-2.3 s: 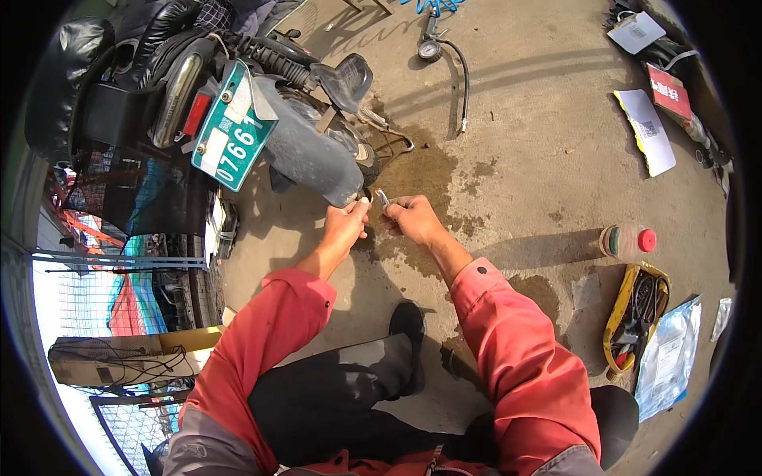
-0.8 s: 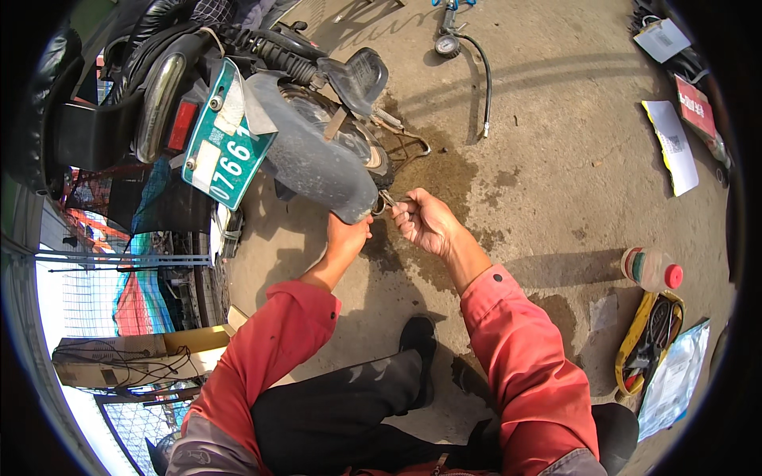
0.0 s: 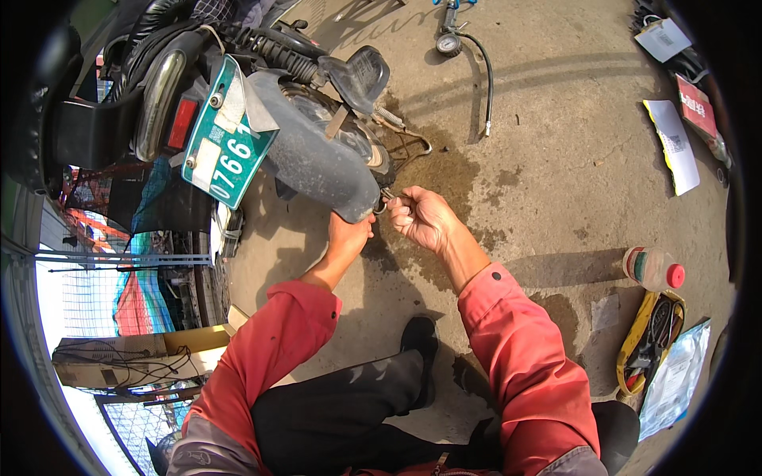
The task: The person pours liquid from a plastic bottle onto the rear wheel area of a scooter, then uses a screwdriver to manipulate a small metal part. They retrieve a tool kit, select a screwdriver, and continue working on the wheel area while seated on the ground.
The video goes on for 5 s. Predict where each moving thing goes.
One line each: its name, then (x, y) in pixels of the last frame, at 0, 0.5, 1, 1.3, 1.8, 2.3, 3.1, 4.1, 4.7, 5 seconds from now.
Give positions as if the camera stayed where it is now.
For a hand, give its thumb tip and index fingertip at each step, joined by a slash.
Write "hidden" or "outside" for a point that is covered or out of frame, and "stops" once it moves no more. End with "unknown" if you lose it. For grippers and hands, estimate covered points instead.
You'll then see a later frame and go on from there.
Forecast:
small metal pliers: (392, 198) (394, 200) (394, 203) (397, 204) (418, 209) (439, 218) (442, 220) (431, 221) (443, 212) (443, 208)
tiny metal nail: hidden hidden hidden hidden (402, 200) (424, 208) (424, 211) (414, 214) (421, 207) (423, 198)
left hand: (371, 202)/(372, 205) (371, 201)/(373, 205) (370, 201)/(372, 205) (369, 202)/(371, 205) (391, 213)/(393, 213) (413, 218)/(414, 211) (423, 215)/(422, 213) (413, 216)/(412, 214) (418, 208)/(417, 207) (419, 199)/(422, 199)
right hand: (404, 191)/(399, 199) (403, 199)/(394, 201) (405, 201)/(396, 206) (410, 200)/(390, 204) (428, 204)/(407, 203) (446, 215)/(429, 212) (448, 214)/(430, 211) (440, 216)/(422, 218) (450, 205)/(437, 207) (452, 200)/(439, 203)

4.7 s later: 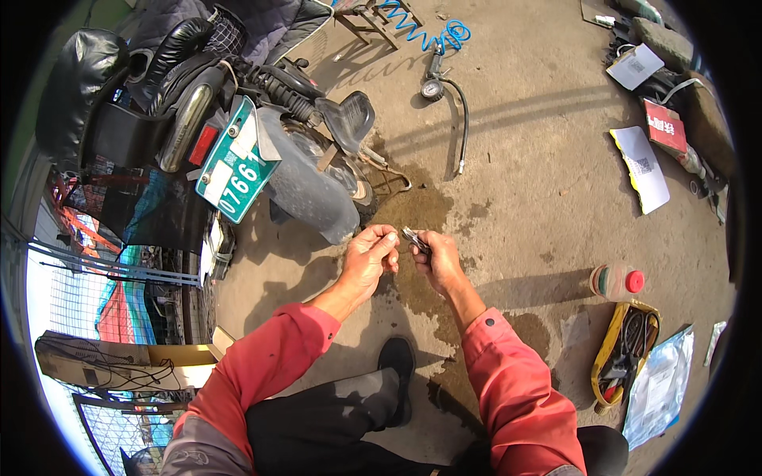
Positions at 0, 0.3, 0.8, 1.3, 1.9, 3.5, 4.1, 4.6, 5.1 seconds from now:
small metal pliers: (416, 240) (416, 237) (419, 234) (437, 243) (486, 240) (478, 251) stops
tiny metal nail: (395, 234) (396, 226) (400, 200) (427, 168) (517, 125) (506, 121) (503, 129) (499, 142) hidden
left hand: (392, 235)/(392, 235) (392, 226)/(395, 227) (394, 203)/(400, 203) (420, 168)/(431, 172) (505, 126)/(516, 133) (497, 124)/(511, 123) (495, 130)/(507, 131) (495, 140)/(504, 138) (493, 145)/(501, 143)
right hand: (422, 234)/(411, 236) (423, 230)/(412, 232) (424, 226)/(411, 226) (442, 232)/(433, 235) (493, 235)/(482, 238) (487, 246)/(478, 248) stops

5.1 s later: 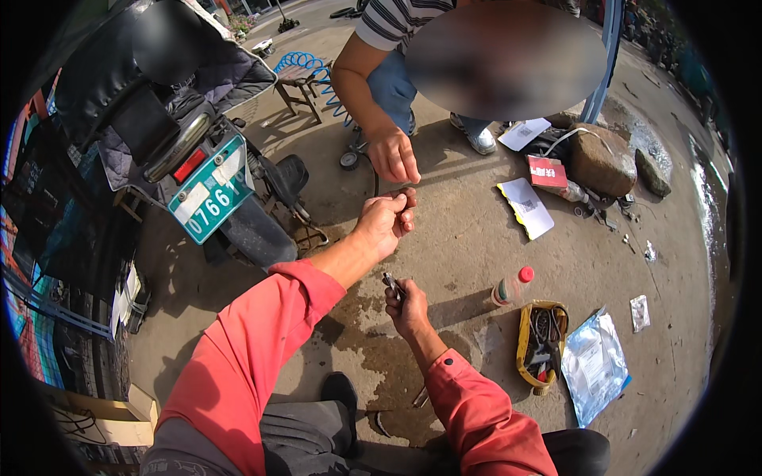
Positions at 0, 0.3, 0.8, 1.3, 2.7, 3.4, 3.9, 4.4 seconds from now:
small metal pliers: (394, 288) (399, 287) (422, 312) (544, 346) hidden hidden hidden hidden
clear plastic bottle with red cap: (510, 288) (510, 288) (510, 288) (510, 288) (507, 271) (350, 320) (335, 337) (331, 345)
left hand: (405, 195)/(411, 194) (410, 200)/(417, 200) (431, 216)/(438, 219) (430, 232)/(435, 237) (297, 291)/(295, 302) (282, 267)/(278, 281) (274, 265)/(269, 274) (281, 270)/(275, 275)
right hand: (401, 281)/(394, 285) (407, 280)/(399, 284) (426, 311)/(427, 317) (544, 352)/(544, 346) (505, 281)/(509, 269) (345, 308)/(355, 315) (330, 323)/(337, 330) (324, 329)/(334, 338)

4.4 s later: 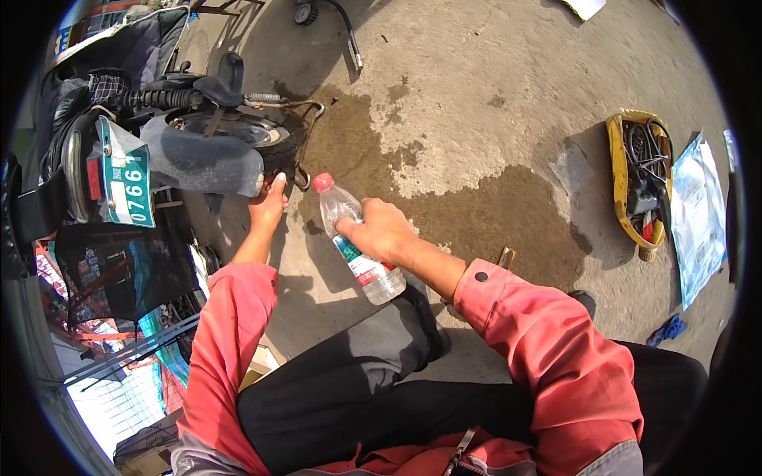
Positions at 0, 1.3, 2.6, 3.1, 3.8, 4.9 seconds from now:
clear plastic bottle with red cap: (358, 240) (332, 258) (339, 265) stops
right hand: (341, 224)/(367, 224) (310, 237)/(334, 237) (318, 242)/(343, 246) (319, 240)/(346, 243) (317, 241)/(344, 243) (312, 244)/(341, 244)

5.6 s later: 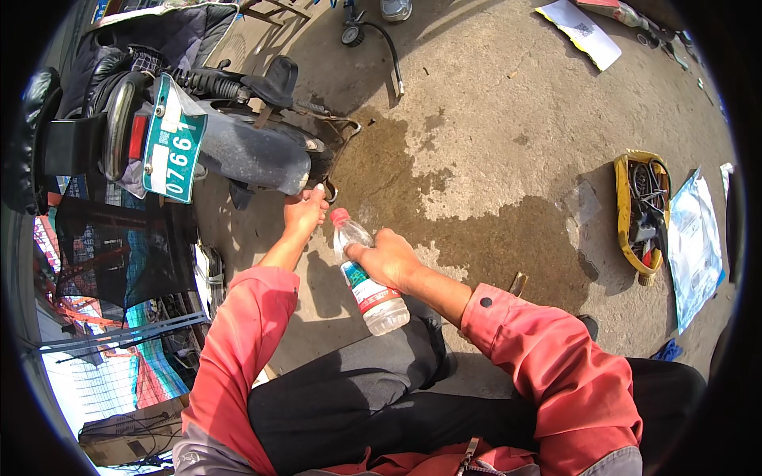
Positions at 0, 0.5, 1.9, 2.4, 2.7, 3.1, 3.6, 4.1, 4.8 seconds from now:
clear plastic bottle with red cap: (369, 274) (372, 275) (591, 74) (649, 93) stops
black-handled scissors: (655, 194) (655, 194) (655, 194) (655, 194) (655, 194) (655, 194) (655, 194) (666, 193) (709, 208)
left hand: (321, 185)/(323, 200) (325, 188)/(327, 203) (417, 223)/(417, 218) (411, 234)/(410, 235) (422, 225)/(418, 230) (443, 224)/(424, 239) (449, 233)/(429, 245) stops
right hand: (353, 249)/(374, 256) (355, 251)/(377, 258) (590, 74)/(606, 76) (649, 86)/(661, 99) (654, 105)/(668, 115) (691, 148)/(694, 152) (658, 225)/(667, 218) (654, 223)/(662, 219) (693, 224)/(697, 225)

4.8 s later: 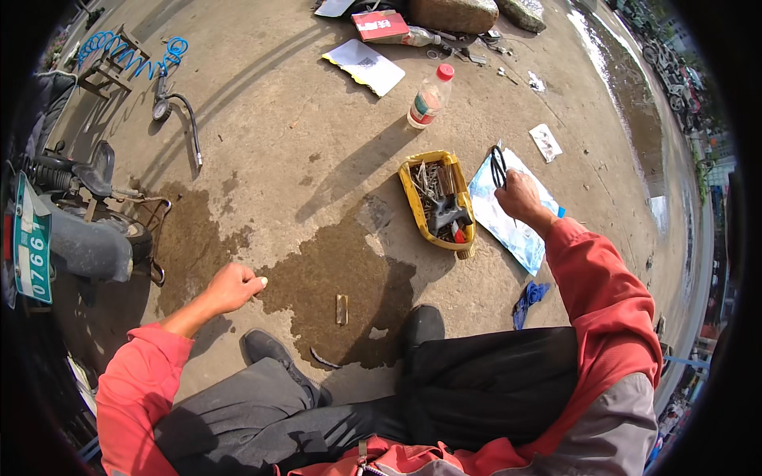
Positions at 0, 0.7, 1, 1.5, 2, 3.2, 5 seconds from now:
black-handled scissors: (498, 170) (488, 208) (481, 208) stops
pack of brown tire plug strips: (446, 181) (446, 181) (449, 178) (463, 166) (357, 207) (320, 224) (329, 234)
left hand: (263, 282)/(249, 295) (262, 287)/(249, 300) (259, 292)/(246, 305) (268, 282)/(256, 295) (326, 255)/(333, 246) (313, 240)/(314, 233) (300, 228)/(302, 226)
right hand: (503, 189)/(509, 188) (484, 188)/(488, 197) (463, 173)/(467, 174) (466, 155)/(472, 162) (370, 200)/(378, 201) (328, 235)/(332, 225) (328, 212)/(334, 227)

